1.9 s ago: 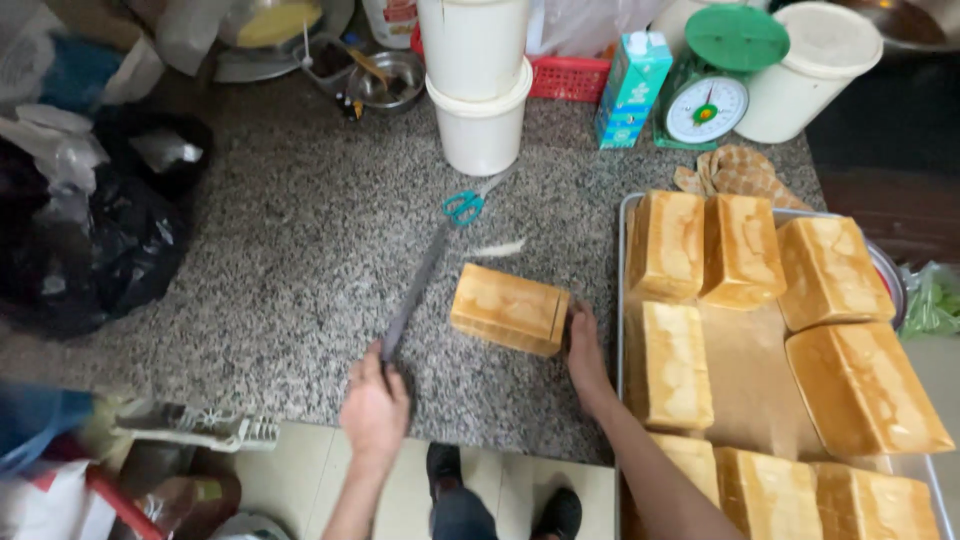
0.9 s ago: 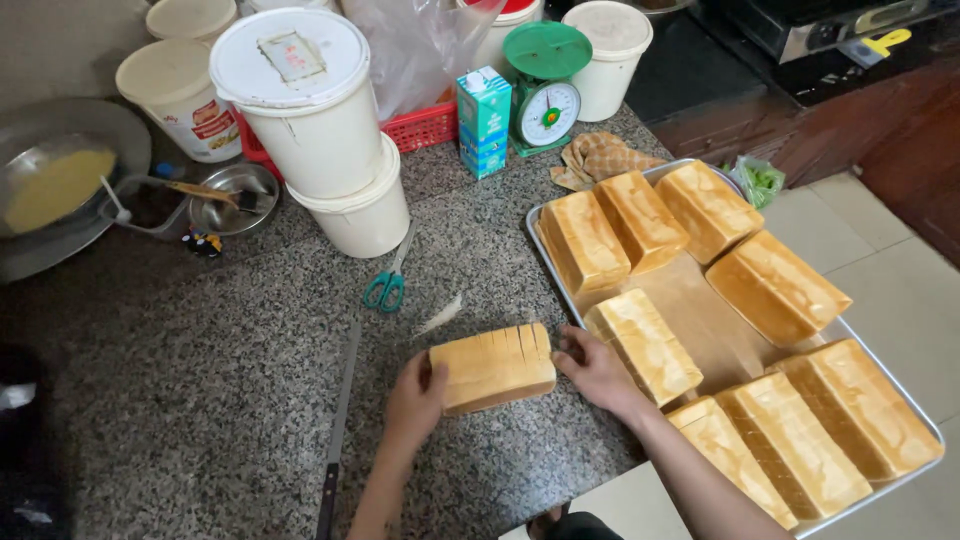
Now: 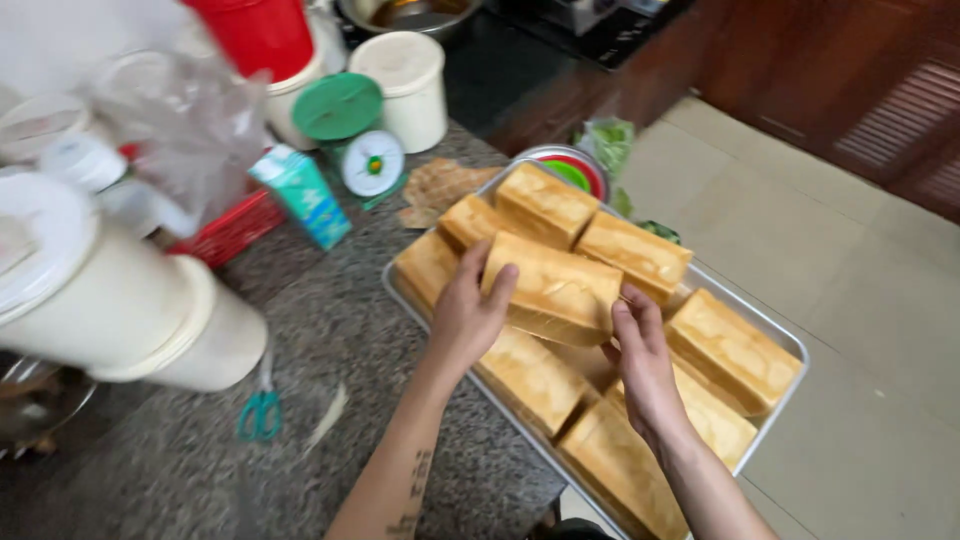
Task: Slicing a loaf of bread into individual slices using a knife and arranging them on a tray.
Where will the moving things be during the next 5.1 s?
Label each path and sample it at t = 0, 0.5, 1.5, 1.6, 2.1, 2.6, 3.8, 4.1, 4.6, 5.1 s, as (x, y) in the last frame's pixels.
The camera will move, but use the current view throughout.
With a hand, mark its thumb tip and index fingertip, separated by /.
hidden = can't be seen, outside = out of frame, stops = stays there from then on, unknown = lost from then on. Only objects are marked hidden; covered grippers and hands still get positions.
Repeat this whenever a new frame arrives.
long bread knife with black handle: (249, 495) (249, 495) (249, 495) (249, 495) (249, 495) outside (386, 525) outside (228, 529) outside
golden bread loaf, fully sliced: (552, 288) (572, 304) (561, 309) stops
golden bread loaf with wide crust rim: (636, 255) (636, 255) (636, 255) (611, 240) (642, 243) (487, 428) (513, 419) (471, 449) (454, 485) (442, 491)
left hand: (516, 266)/(485, 242) (553, 269)/(535, 264) (531, 303)/(518, 278) (493, 324)/(484, 302) (308, 525)/(293, 509) outside (415, 498)/(415, 491) (326, 522)/(328, 520) (253, 502)/(259, 480) outside
right hand: (622, 304)/(625, 289) (636, 292)/(625, 306) (597, 224)/(625, 184) (586, 257)/(613, 198) (622, 267)/(664, 208) (467, 475)/(475, 367) (495, 463)/(508, 359) (454, 494)/(459, 386) (441, 535)/(436, 435) outside/(422, 448)

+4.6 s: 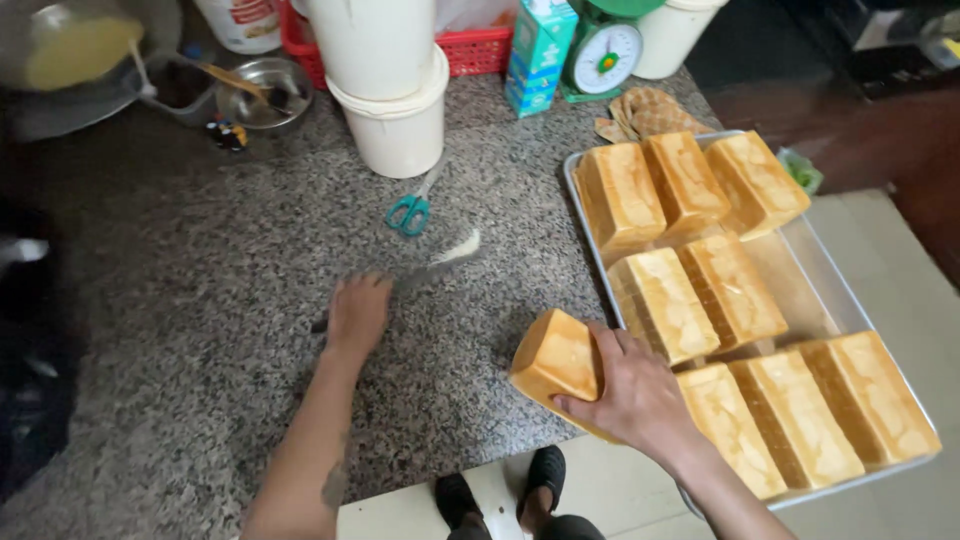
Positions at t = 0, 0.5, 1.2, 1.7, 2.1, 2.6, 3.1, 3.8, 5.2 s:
long bread knife with black handle: (394, 288) (392, 358) (389, 398) (438, 394) (439, 399) (438, 398) (437, 420) (437, 415) (429, 409)
golden bread loaf with wide crust rim: (578, 375) (558, 377) (502, 331) (500, 326) stops
left hand: (380, 294)/(390, 282) (366, 365)/(354, 356) (419, 418)/(409, 425) (464, 396)/(442, 384) (469, 405)/(447, 392) (463, 406)/(444, 392) (462, 434)/(443, 420) (468, 442)/(439, 417) (466, 424)/(456, 433)
right hand: (555, 401)/(590, 326) (534, 404)/(562, 332) (490, 364)/(507, 288) (463, 364)/(479, 282) (453, 357)/(479, 291) (452, 355)/(480, 295) (449, 358)/(475, 298) stops

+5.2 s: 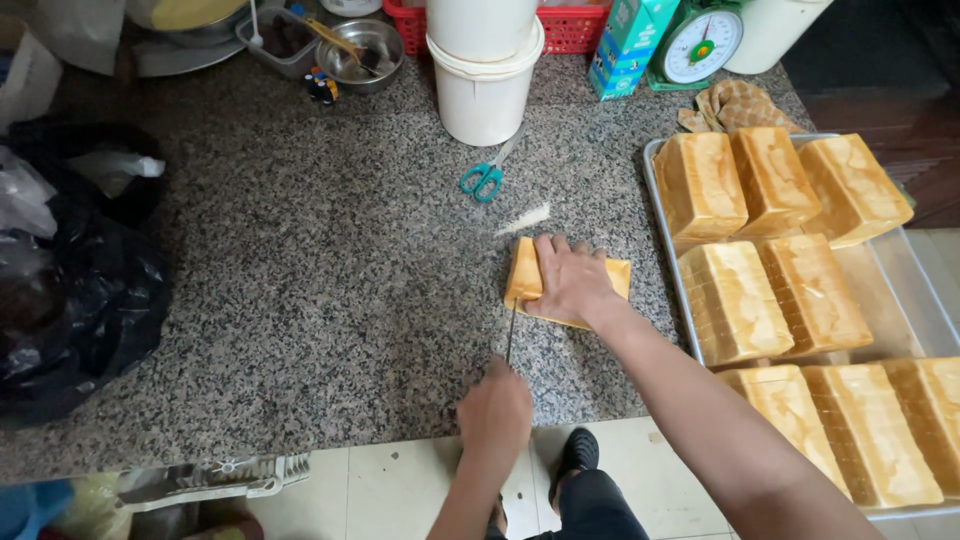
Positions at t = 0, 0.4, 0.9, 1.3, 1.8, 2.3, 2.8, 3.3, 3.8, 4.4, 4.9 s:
long bread knife with black handle: (510, 336) (509, 336) (509, 322) (512, 315) (535, 313) (529, 327) (524, 353) (524, 344) (526, 321) (518, 354) (519, 330)
left hand: (521, 378)/(509, 386) (516, 378)/(503, 385) (515, 356)/(505, 362) (522, 354)/(500, 344) (531, 364)/(524, 367) (528, 377)/(524, 388) (529, 415)/(506, 391) (528, 395)/(517, 403) (533, 359)/(511, 347) (525, 408)/(510, 410) (527, 374)/(515, 379)

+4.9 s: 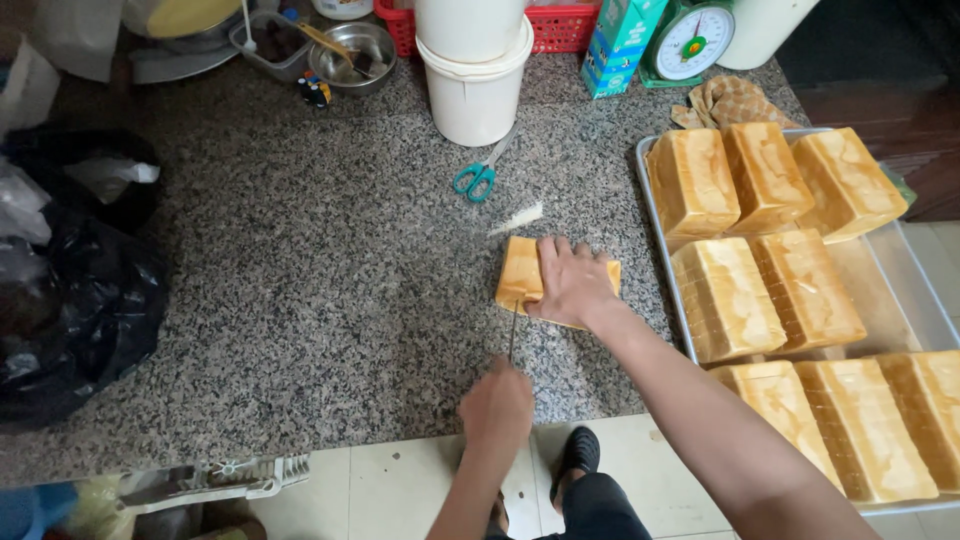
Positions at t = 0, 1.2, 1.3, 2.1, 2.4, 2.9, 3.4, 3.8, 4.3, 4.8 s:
long bread knife with black handle: (513, 330) (514, 322) (523, 305) (539, 316) (537, 315) (532, 343) (528, 348) (525, 353) (530, 326) (526, 324)
left hand: (521, 373)/(509, 379) (521, 361)/(505, 363) (524, 349)/(508, 338) (534, 365)/(516, 348) (533, 366)/(516, 348) (532, 400)/(523, 405) (531, 408)/(515, 402) (533, 411)/(517, 414) (533, 370)/(524, 376) (533, 361)/(515, 355)

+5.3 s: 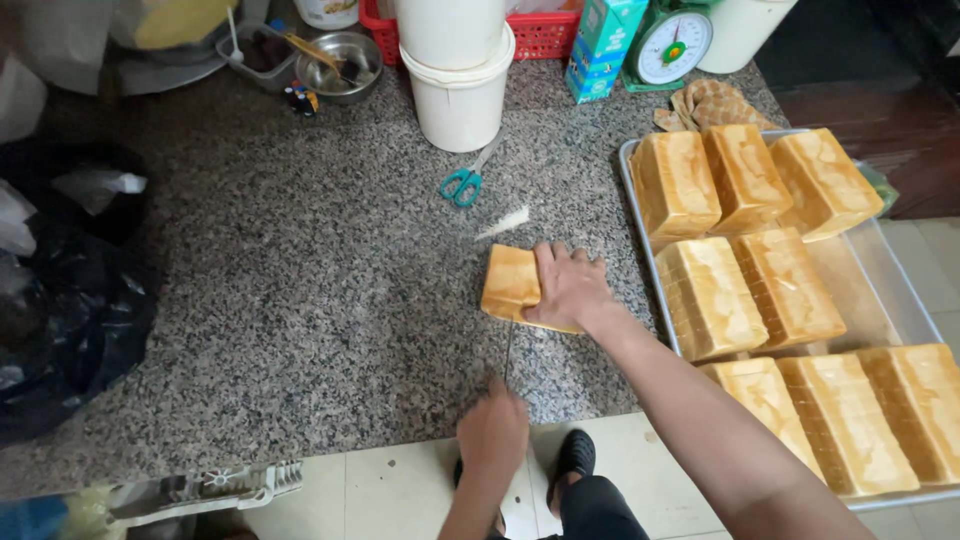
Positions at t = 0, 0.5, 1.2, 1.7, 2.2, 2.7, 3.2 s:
long bread knife with black handle: (509, 348) (504, 359) (531, 313) (531, 315) (527, 341) (531, 319) (524, 342)
left hand: (512, 395)/(504, 400) (514, 409)/(499, 416) (528, 361)/(511, 342) (528, 366)/(514, 351) (525, 395)/(515, 397) (530, 371)/(514, 357) (523, 391)/(517, 392)

